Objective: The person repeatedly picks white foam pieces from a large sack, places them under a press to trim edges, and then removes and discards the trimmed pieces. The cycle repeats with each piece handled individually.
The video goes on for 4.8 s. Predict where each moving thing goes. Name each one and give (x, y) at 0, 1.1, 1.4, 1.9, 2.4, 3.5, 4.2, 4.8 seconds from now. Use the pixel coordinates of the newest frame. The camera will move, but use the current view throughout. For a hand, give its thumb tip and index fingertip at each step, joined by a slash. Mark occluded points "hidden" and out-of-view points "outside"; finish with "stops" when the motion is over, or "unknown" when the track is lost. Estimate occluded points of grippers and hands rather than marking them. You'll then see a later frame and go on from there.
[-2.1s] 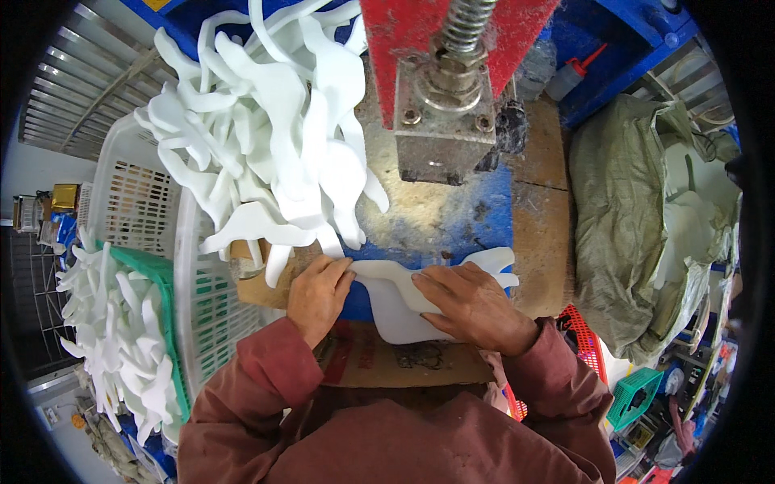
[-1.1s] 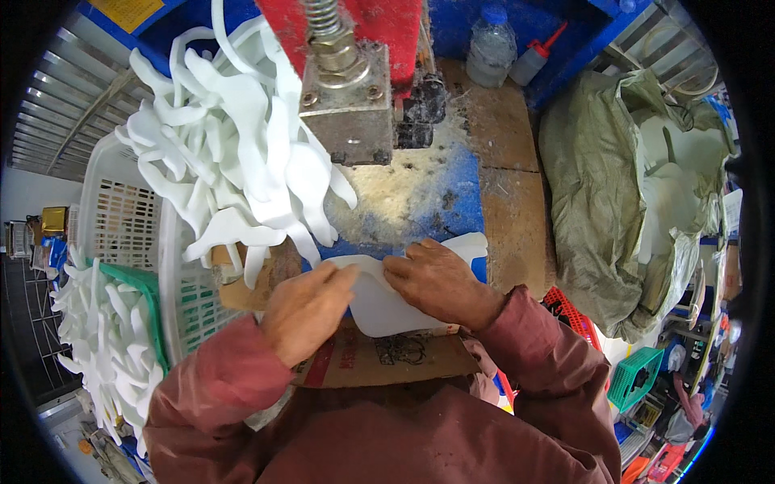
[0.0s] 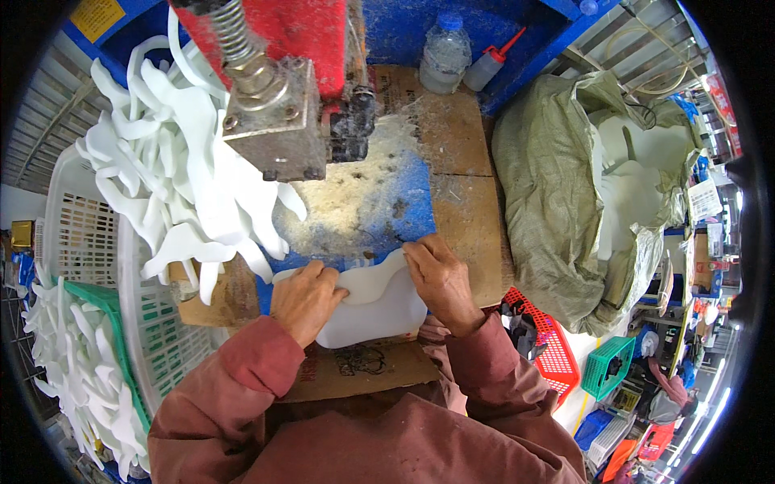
wide white foam sheet: (373, 319) (401, 303) (404, 302) (404, 301) (404, 301) (379, 308) (377, 310) (410, 347)
curved white foam strip: (366, 284) (348, 278) (347, 277) (345, 275) (346, 273) (382, 276) (374, 277) (397, 305)
left hand: (343, 293)/(330, 281) (381, 295)/(390, 268) (382, 294)/(391, 268) (381, 293)/(391, 267) (382, 289)/(392, 265) (372, 291)/(380, 253) (364, 290)/(368, 245) (363, 332)/(382, 300)
right hand: (412, 259)/(407, 248) (434, 252)/(437, 247) (435, 248)/(442, 245) (434, 248)/(441, 247) (425, 252)/(420, 242) (415, 271)/(419, 246) (390, 273)/(393, 263) (433, 265)/(436, 245)

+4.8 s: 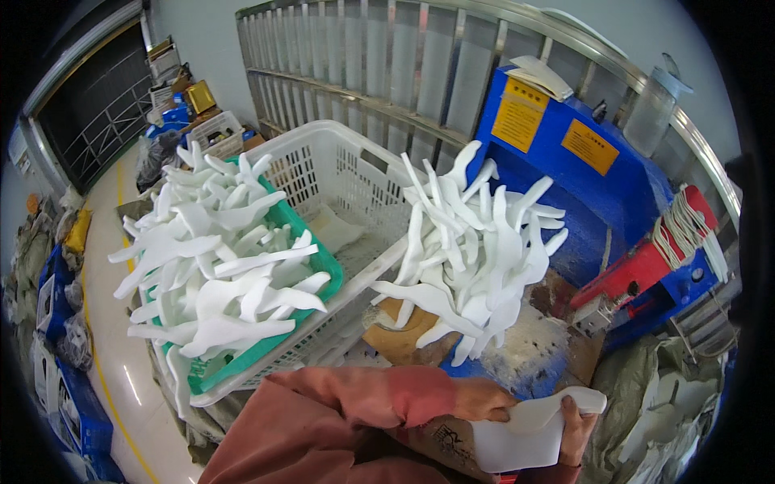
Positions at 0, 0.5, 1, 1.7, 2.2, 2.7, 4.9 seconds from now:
wide white foam sheet: (518, 443) (428, 285) hidden hidden hidden hidden hidden
curved white foam strip: (530, 415) (448, 272) hidden hidden hidden hidden hidden
green woven sack: (654, 417) (654, 417) (654, 417) (643, 425) (637, 425) (624, 421) (637, 433)
left hand: (505, 421)/(519, 411) (368, 256)/(385, 248) (331, 185)/(347, 163) (591, 425)/(610, 410) (575, 436)/(581, 427) outside/(596, 481) (590, 396)/(597, 378)
right hand: (566, 399)/(567, 393) (543, 390)/(539, 373) (636, 421)/(649, 413) (552, 435)/(556, 428) (627, 481)/(651, 475) outside (703, 403)/(706, 399)

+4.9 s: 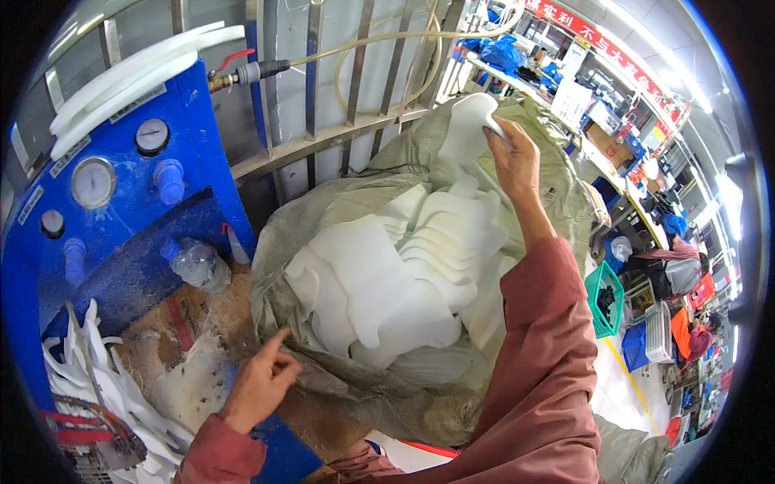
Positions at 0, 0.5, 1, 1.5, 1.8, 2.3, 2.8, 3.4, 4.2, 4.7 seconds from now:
wide white foam sheet: (467, 133) (316, 413) outside outside outside outside outside (175, 473) (174, 467) (191, 473)
left hand: (297, 368)/(285, 334) (257, 445)/(249, 400) outside outside outside outside outside/(130, 483) (147, 480)/(135, 453) (146, 464)/(137, 439) (164, 461)/(157, 442)
right hand: (486, 135)/(485, 125) (398, 378)/(382, 346) (244, 458)/(231, 425) (228, 470)/(209, 439) (221, 462)/(217, 427) (196, 455)/(192, 448) (183, 452)/(178, 446) (196, 419)/(189, 408) (201, 410)/(195, 402) (230, 411)/(222, 404)

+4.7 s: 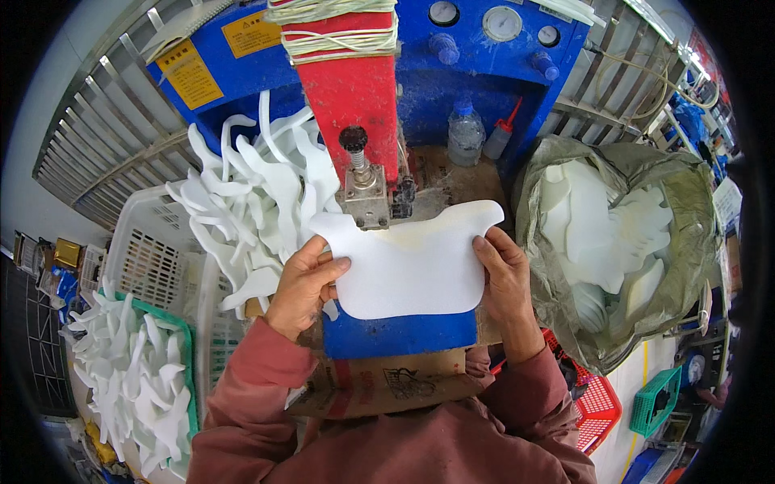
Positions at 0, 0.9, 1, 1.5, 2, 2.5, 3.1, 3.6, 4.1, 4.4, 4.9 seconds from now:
wide white foam sheet: (409, 272) (452, 285) (449, 289) (402, 337) (402, 337) (402, 337) (402, 337) (382, 343) (380, 341) (384, 343) (395, 348)
curved white foam strip: hidden hidden hidden hidden (244, 204) (357, 379) (401, 335) (391, 323) (388, 322) (386, 320) (415, 310)
left hand: (348, 260)/(351, 240) (398, 274)/(400, 251) (395, 279)/(398, 257) (294, 251)/(270, 224) (237, 253)/(224, 231) (325, 386)/(338, 363) (351, 337)/(349, 323) (344, 322)/(342, 314) (346, 322)/(343, 315) (347, 317)/(342, 316) (357, 320)/(355, 314)
right hand: (477, 239)/(467, 232) (516, 266)/(509, 251) (514, 273)/(507, 258) (473, 318)/(477, 324) (456, 329)/(454, 318) (383, 400)/(363, 368) (410, 366)/(398, 336) (397, 345)/(386, 320) (398, 336)/(387, 319) (397, 335)/(387, 322) (391, 331)/(387, 324)

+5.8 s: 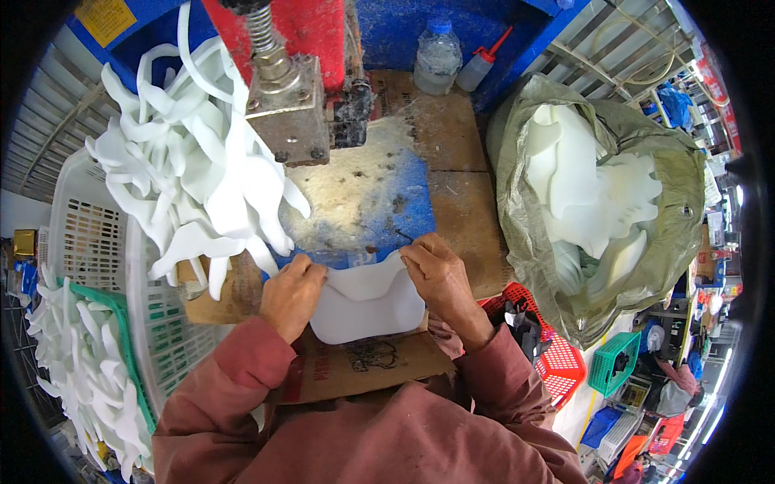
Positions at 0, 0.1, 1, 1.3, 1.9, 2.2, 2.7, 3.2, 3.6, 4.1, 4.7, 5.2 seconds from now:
wide white foam sheet: (367, 313) (367, 313) (396, 302) (400, 301) (400, 298) (401, 297) (398, 300) (377, 312) (362, 329) (370, 287) (367, 298) (302, 316)
curved white foam strip: (362, 283) (362, 283) (344, 276) (347, 276) (345, 276) (346, 276) (342, 273) (379, 274) (367, 293) (359, 254) (363, 244) (296, 277)
left hand: (320, 280)/(320, 272) (321, 279)/(321, 271) (370, 292)/(381, 264) (368, 294)/(382, 265) (370, 295)/(382, 265) (367, 295)/(382, 266) (368, 289)/(381, 264) (374, 282)/(379, 248) (349, 288)/(360, 266) (332, 266)/(329, 248) (330, 261)/(337, 249) (250, 314)/(260, 294)
right hand: (408, 258)/(405, 251) (408, 258)/(404, 253) (431, 259)/(434, 253) (433, 257)/(435, 248) (435, 255)/(433, 249) (433, 251)/(436, 247) (428, 246)/(434, 244) (412, 280)/(412, 263) (393, 312)/(388, 294) (389, 275)/(382, 257) (418, 263)/(399, 255) (397, 287)/(378, 266)

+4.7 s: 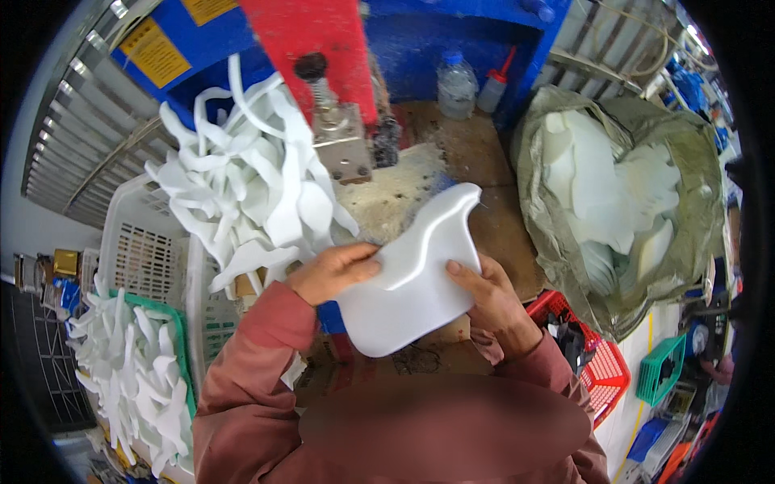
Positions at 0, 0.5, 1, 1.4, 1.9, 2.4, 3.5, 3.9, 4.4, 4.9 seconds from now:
wide white foam sheet: (409, 296) (362, 304) (112, 243) hidden hidden hidden hidden hidden hidden hidden
curved white foam strip: (406, 254) (348, 281) (125, 226) hidden hidden hidden hidden hidden hidden hidden
wide white foam sheet: (596, 181) (596, 181) (596, 181) (596, 181) (596, 181) (596, 181) (591, 162) (655, 180) (469, 312) (435, 273)
left hand: (377, 271)/(383, 262) (307, 313)/(315, 298) (87, 273)/(83, 255) (150, 262)/(148, 239) (362, 334)/(360, 319) (367, 346)/(375, 321) (379, 349)/(383, 326) (398, 328)/(407, 293) (349, 288)/(367, 255) (348, 316)/(340, 271)
right hand: (453, 266)/(437, 261) (435, 287)/(419, 271) (513, 258)/(496, 244) (516, 278)/(506, 264) (649, 227)/(656, 212) (618, 249)/(641, 221) (566, 211)/(576, 185) (683, 219)/(687, 201) (510, 255)/(498, 237) (482, 236)/(473, 224)

